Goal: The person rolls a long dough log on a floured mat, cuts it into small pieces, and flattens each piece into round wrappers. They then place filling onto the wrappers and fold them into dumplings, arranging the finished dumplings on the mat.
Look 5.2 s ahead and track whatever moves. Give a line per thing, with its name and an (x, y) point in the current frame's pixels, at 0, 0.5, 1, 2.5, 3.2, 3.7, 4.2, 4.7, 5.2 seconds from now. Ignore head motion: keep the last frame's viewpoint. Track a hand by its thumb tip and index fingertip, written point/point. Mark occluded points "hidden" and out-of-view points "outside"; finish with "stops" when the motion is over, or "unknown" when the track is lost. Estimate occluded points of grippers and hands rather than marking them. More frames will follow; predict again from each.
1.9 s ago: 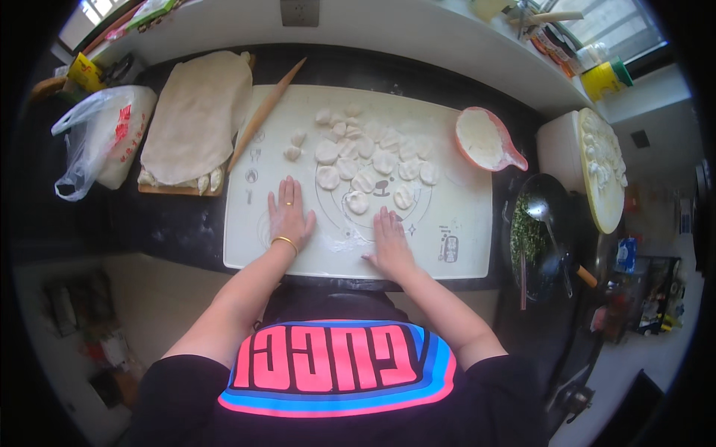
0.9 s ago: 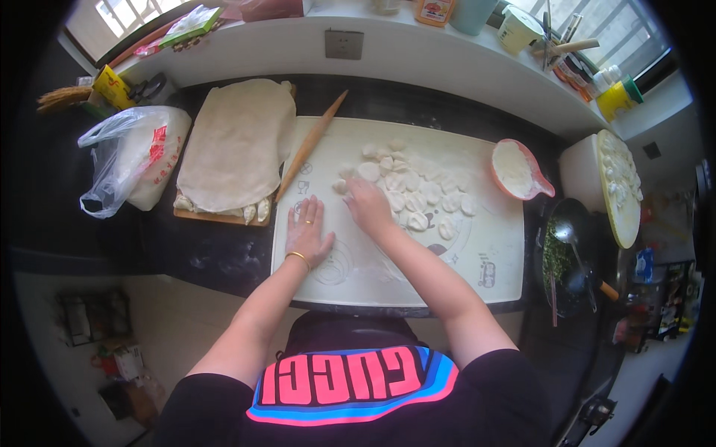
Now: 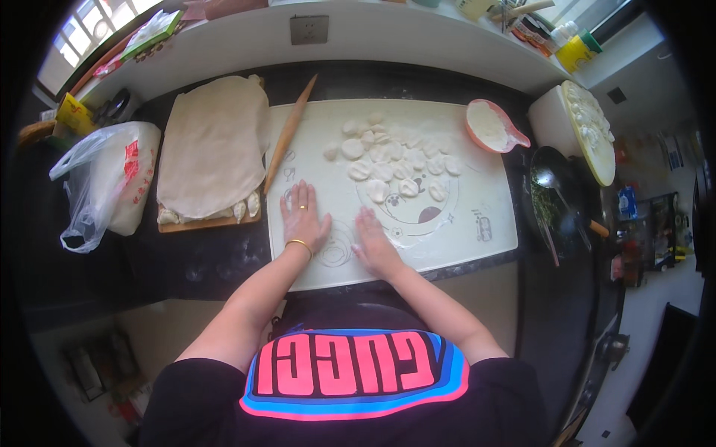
small white dough piece: (331, 153) (331, 153) (331, 153) hidden (435, 185) stops
small white dough piece: (350, 127) (350, 127) (350, 127) (350, 127) (350, 127) (350, 127) (345, 130) (379, 219) hidden
right hand: (356, 243)/(358, 213) (350, 242)/(354, 212) (377, 267)/(381, 233) (393, 248)/(405, 219) (432, 193)/(453, 181) (331, 167)/(334, 145) (345, 135)/(343, 121) (386, 221)/(388, 205) (370, 257)/(374, 219)

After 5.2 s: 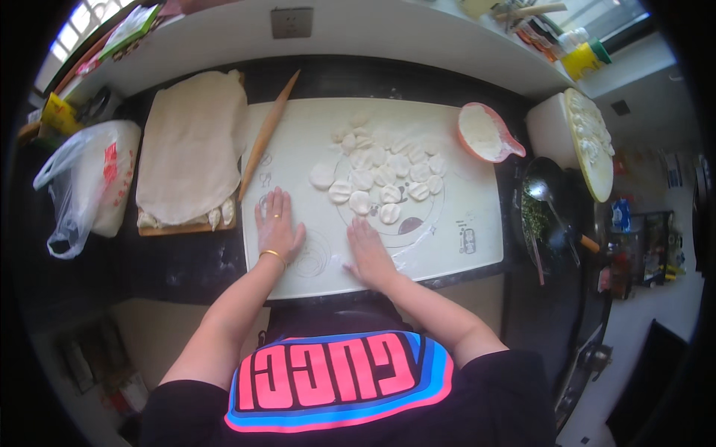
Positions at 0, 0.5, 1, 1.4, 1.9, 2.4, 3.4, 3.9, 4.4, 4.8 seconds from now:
large round dough piece: (322, 175) (322, 175) (322, 175) (322, 175) (322, 175) (322, 175) (323, 183) (354, 229) (324, 258) (337, 257)
small white dough piece: (358, 118) (358, 118) (343, 135) hidden hidden hidden (452, 192) stops
right hand: (349, 265)/(354, 227) (378, 161)/(392, 136) (338, 150)/(340, 137) (372, 262)/(371, 239) (353, 274)/(366, 233) (430, 222)/(458, 204) (445, 223)/(450, 207) (359, 225)/(360, 205) (345, 247)/(343, 233) (350, 251)/(350, 240)

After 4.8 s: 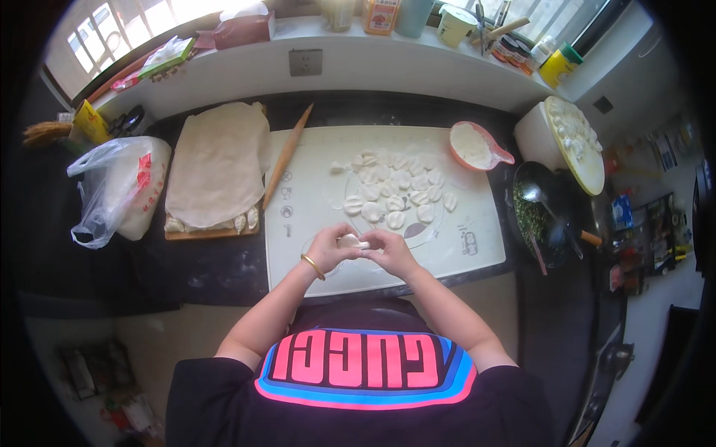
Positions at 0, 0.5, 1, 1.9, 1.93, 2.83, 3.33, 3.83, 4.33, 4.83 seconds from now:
large round dough piece: (350, 241) (377, 245) (366, 243) (325, 194) stops
small white dough piece: (337, 168) (337, 168) (337, 168) (372, 188) (376, 192) (389, 244) (392, 254) (387, 250) (395, 248) (403, 244)
left hand: (363, 253)/(356, 240) (381, 260)/(373, 243) (367, 252)/(364, 247) (366, 194)/(363, 187) (372, 200)/(369, 192) (393, 250)/(385, 244) (347, 253)/(334, 235) (337, 256)/(326, 237) stops
right hand: (362, 251)/(361, 241) (376, 251)/(375, 248) (374, 251)/(372, 248) (385, 199)/(385, 194) (383, 198)/(383, 193) (390, 246)/(389, 244) (394, 263)/(395, 237) (386, 280)/(382, 252) (398, 252)/(397, 241) (404, 283)/(401, 247)

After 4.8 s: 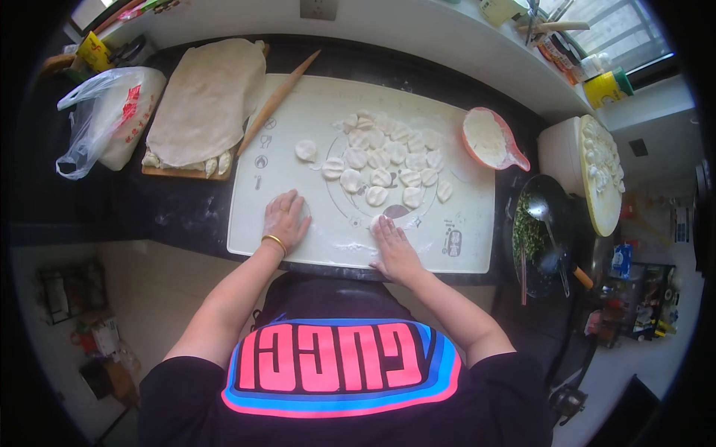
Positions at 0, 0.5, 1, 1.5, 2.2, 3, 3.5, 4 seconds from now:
large round dough piece: (305, 150) (305, 150) (305, 150) (305, 147) (301, 135) (294, 114) stops
small white dough piece: (377, 223) (348, 242) (328, 208) (309, 173) stops
right hand: (371, 264)/(377, 224) (354, 260)/(346, 231) (303, 174)/(308, 143) (307, 151)/(309, 145) (307, 157)/(312, 130) (342, 216)/(335, 194) (333, 242)/(330, 206) (340, 255)/(332, 219)

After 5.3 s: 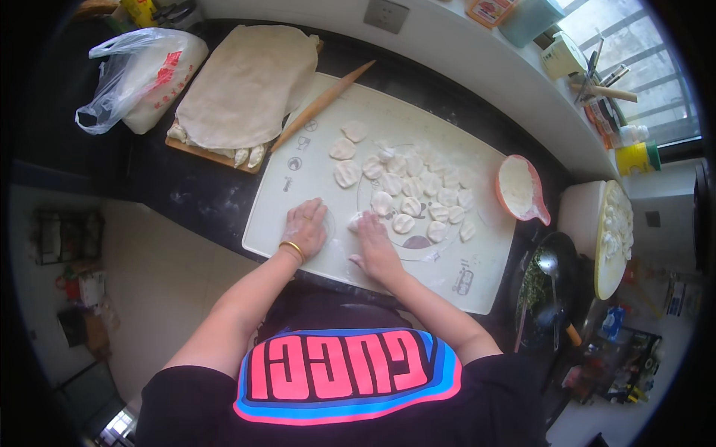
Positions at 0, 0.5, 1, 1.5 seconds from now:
small white dough piece: (356, 223) (355, 202) (355, 180) (355, 180)
small white dough piece: (386, 153) (386, 153) (387, 152) (377, 232)
left hand: (320, 229)/(324, 207) (322, 229)/(325, 208) (329, 230)/(319, 193) (328, 228)/(318, 191)
right hand: (352, 258)/(362, 218) (338, 262)/(345, 219) (388, 161)/(387, 148) (379, 253)/(385, 229)

